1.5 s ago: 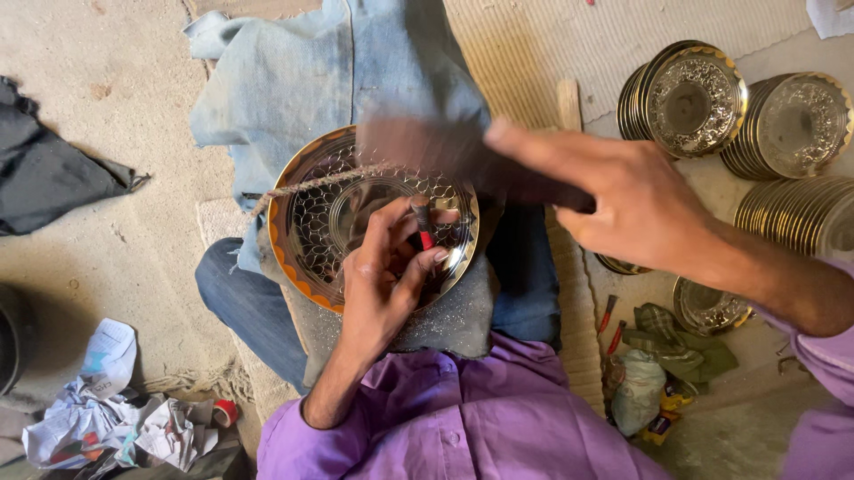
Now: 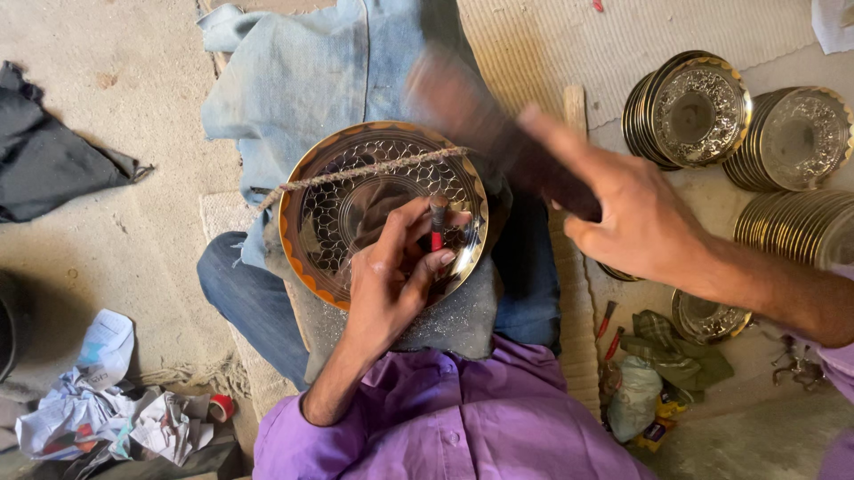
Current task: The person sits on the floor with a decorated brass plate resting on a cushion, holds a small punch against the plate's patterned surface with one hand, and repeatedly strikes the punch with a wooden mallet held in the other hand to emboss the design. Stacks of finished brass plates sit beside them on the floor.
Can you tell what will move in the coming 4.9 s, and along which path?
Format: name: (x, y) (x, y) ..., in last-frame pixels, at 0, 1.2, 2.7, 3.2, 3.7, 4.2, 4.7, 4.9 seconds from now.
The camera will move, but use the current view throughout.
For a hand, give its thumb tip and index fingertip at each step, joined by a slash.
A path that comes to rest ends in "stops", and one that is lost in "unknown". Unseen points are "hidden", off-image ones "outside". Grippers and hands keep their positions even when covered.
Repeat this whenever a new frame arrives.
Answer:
dark wooden mallet: (507, 139) (536, 135) (553, 145) (522, 186) (496, 194) (534, 158) (506, 198) (515, 190)
left hand: (447, 253)/(436, 200) (448, 257)/(444, 205) (448, 260)/(446, 205) (431, 264)/(423, 208) (432, 265)/(427, 211) (427, 265)/(433, 210) (414, 268)/(434, 211) (411, 268)/(435, 213)
right hand: (582, 214)/(505, 142) (568, 227)/(547, 123) (569, 235)/(564, 120) (569, 239)/(540, 157) (558, 240)/(542, 142) (556, 240)/(544, 128) (561, 245)/(534, 153) (557, 248)/(530, 161)

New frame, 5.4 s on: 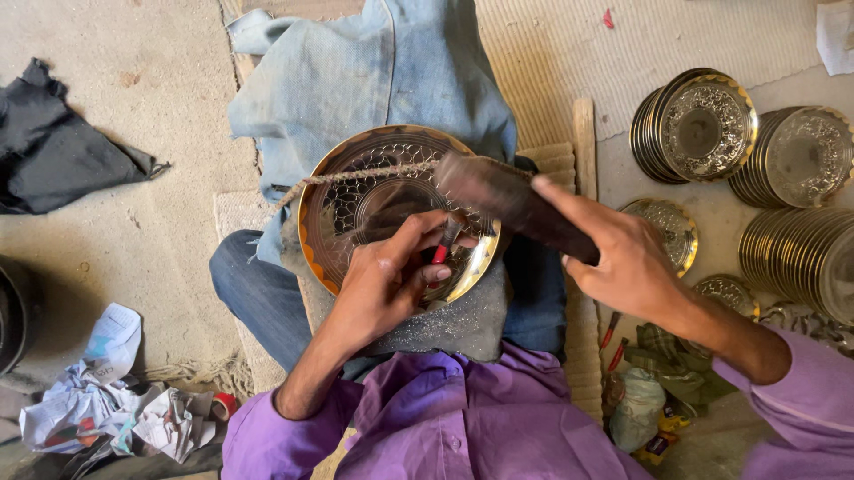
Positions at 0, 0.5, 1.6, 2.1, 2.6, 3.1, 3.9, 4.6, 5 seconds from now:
dark wooden mallet: (520, 207) (551, 185) (542, 165) (505, 207) (525, 202) (569, 188) (523, 223) (554, 207) (546, 215)
left hand: (423, 271)/(451, 218) (434, 271)/(450, 219) (415, 270)/(434, 218) (420, 273)/(438, 220) (424, 273)/(445, 222) (423, 271)/(449, 221) stops
right hand: (567, 264)/(559, 167) (563, 257)/(570, 157) (549, 255)/(562, 147) (561, 256)/(535, 168) (558, 266)/(550, 169) (557, 263)/(569, 162) (561, 267)/(563, 174) (559, 278)/(571, 176) (562, 279)/(564, 188)

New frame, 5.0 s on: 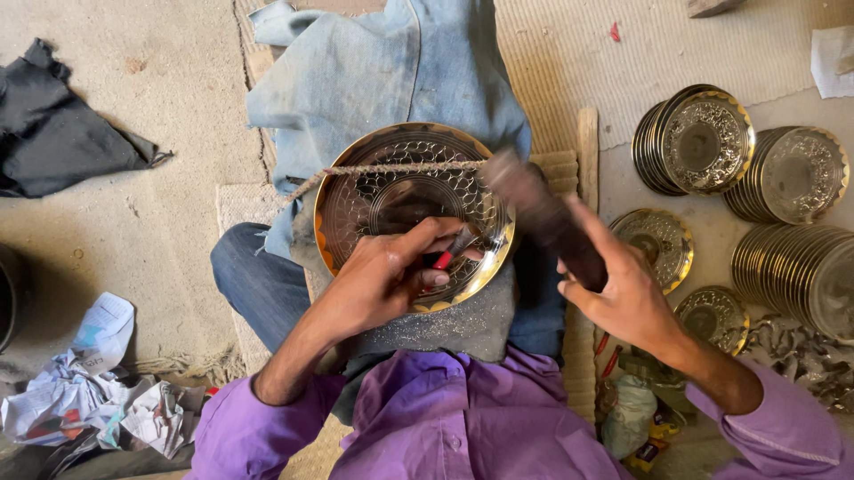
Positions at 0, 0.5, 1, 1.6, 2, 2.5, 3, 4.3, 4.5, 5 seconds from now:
dark wooden mallet: (551, 220) (561, 213) (577, 212) (572, 307) (574, 311) (577, 309) (569, 308) (571, 307) (569, 309) (564, 312)
small metal punch with red band: (448, 255) (448, 256) (322, 237) hidden hidden hidden hidden hidden hidden hidden
left hand: (435, 277)/(463, 224) (445, 282)/(461, 228) (342, 242)/(310, 183) (313, 359)/(325, 377) (328, 356)/(337, 371) (334, 349)/(343, 361) (348, 338)/(355, 347) (348, 360)/(349, 365) (349, 356)/(352, 372) (343, 365)/(347, 365)
right hand: (563, 284)/(570, 194) (568, 284)/(566, 205) (556, 277)/(607, 193) (553, 314)/(571, 300) (554, 308)/(585, 291) (555, 302)/(590, 284) (554, 303)/(585, 287) (551, 306)/(587, 290) (548, 305)/(586, 293) (546, 313)/(580, 297)

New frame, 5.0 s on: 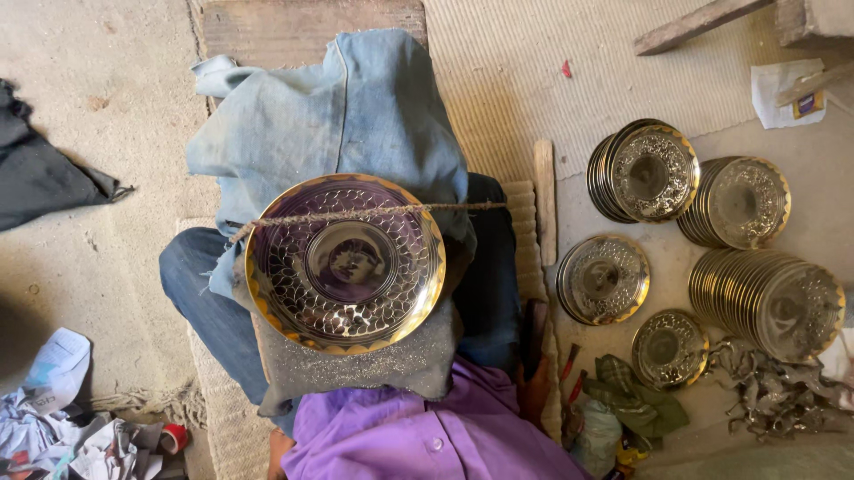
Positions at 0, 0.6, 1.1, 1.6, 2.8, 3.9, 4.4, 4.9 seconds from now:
dark wooden mallet: (532, 336) (534, 335) (536, 334) (536, 334) (536, 334) (594, 284) (558, 251) (508, 231)
small metal punch with red band: hidden hidden hidden hidden hidden (338, 289) (370, 274) (363, 279)
left hand: (313, 395)/(318, 394) (316, 394)/(323, 395) (317, 397)/(325, 399) (317, 395)/(325, 397) (316, 398)/(324, 403) (347, 309)/(334, 261) (387, 295)/(369, 251) (379, 291)/(355, 254)
right hand: (515, 337)/(547, 321) (518, 339)/(541, 325) (518, 339)/(541, 323) (518, 339)/(541, 326) (519, 341)/(540, 324) (522, 292)/(560, 269) (513, 304)/(536, 286) (497, 297)/(521, 250)

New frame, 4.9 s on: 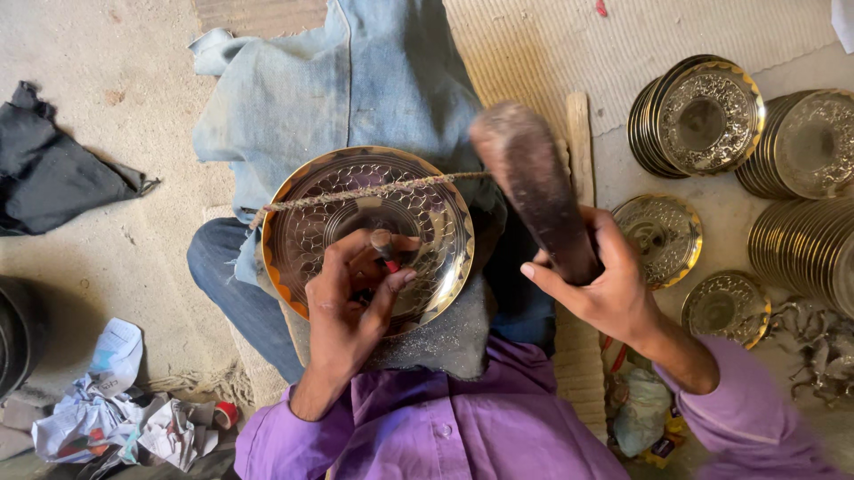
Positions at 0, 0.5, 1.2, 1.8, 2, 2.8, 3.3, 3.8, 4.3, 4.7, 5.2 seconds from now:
dark wooden mallet: (540, 197) (513, 148) (454, 188) (458, 177) (477, 153) (487, 140) (453, 173) (485, 114) (460, 137) (445, 169) (450, 203)
small metal punch with red band: (388, 259) (396, 255) (402, 250) stops
left hand: (405, 270)/(378, 233) (412, 269)/(389, 232) (414, 268)/(397, 232) (415, 266)/(401, 223) (417, 267)/(403, 224) (414, 266)/(403, 223) (416, 269)/(399, 233) (410, 268)/(398, 224) stops
right hand: (531, 269)/(556, 217) (525, 255)/(560, 137) (540, 228)/(494, 154) (553, 226)/(480, 171) (561, 224)/(481, 177) (537, 225)/(516, 128) (536, 225)/(475, 133) (536, 218)/(500, 114) (529, 223)/(459, 142) (532, 217)/(476, 131) (550, 228)/(470, 171)

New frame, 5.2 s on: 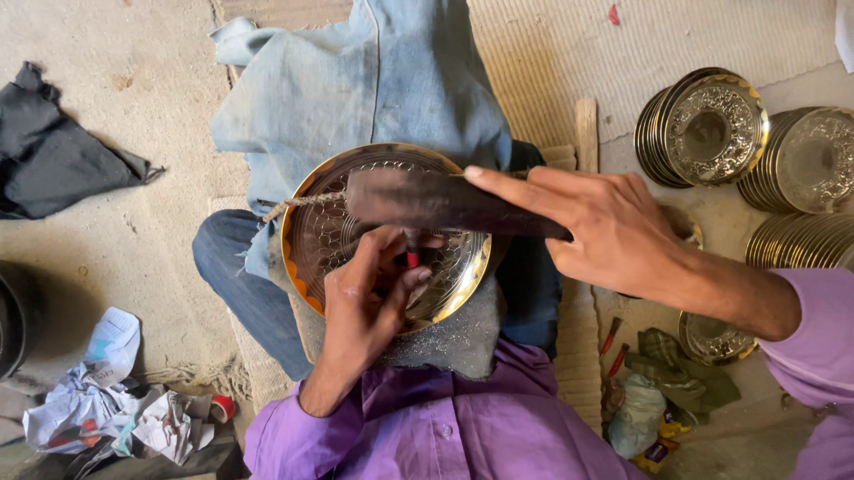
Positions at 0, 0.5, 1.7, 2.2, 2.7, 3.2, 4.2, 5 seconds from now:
dark wooden mallet: (460, 204) (462, 180) (484, 158) (468, 184) (479, 185) (460, 193) (463, 200) (458, 195)
left hand: (423, 269)/(413, 223) (424, 269)/(415, 226) (427, 266)/(420, 222) (427, 269)/(421, 231) (420, 265)/(405, 227) (416, 260)/(392, 223) (416, 259)/(396, 220) (417, 259)/(401, 220)
right hand: (558, 233)/(482, 173) (549, 230)/(492, 151) (541, 229)/(507, 137) (550, 230)/(501, 147) (563, 223)/(508, 157) (555, 228)/(477, 165) (547, 213)/(462, 145) (556, 203)/(465, 172)

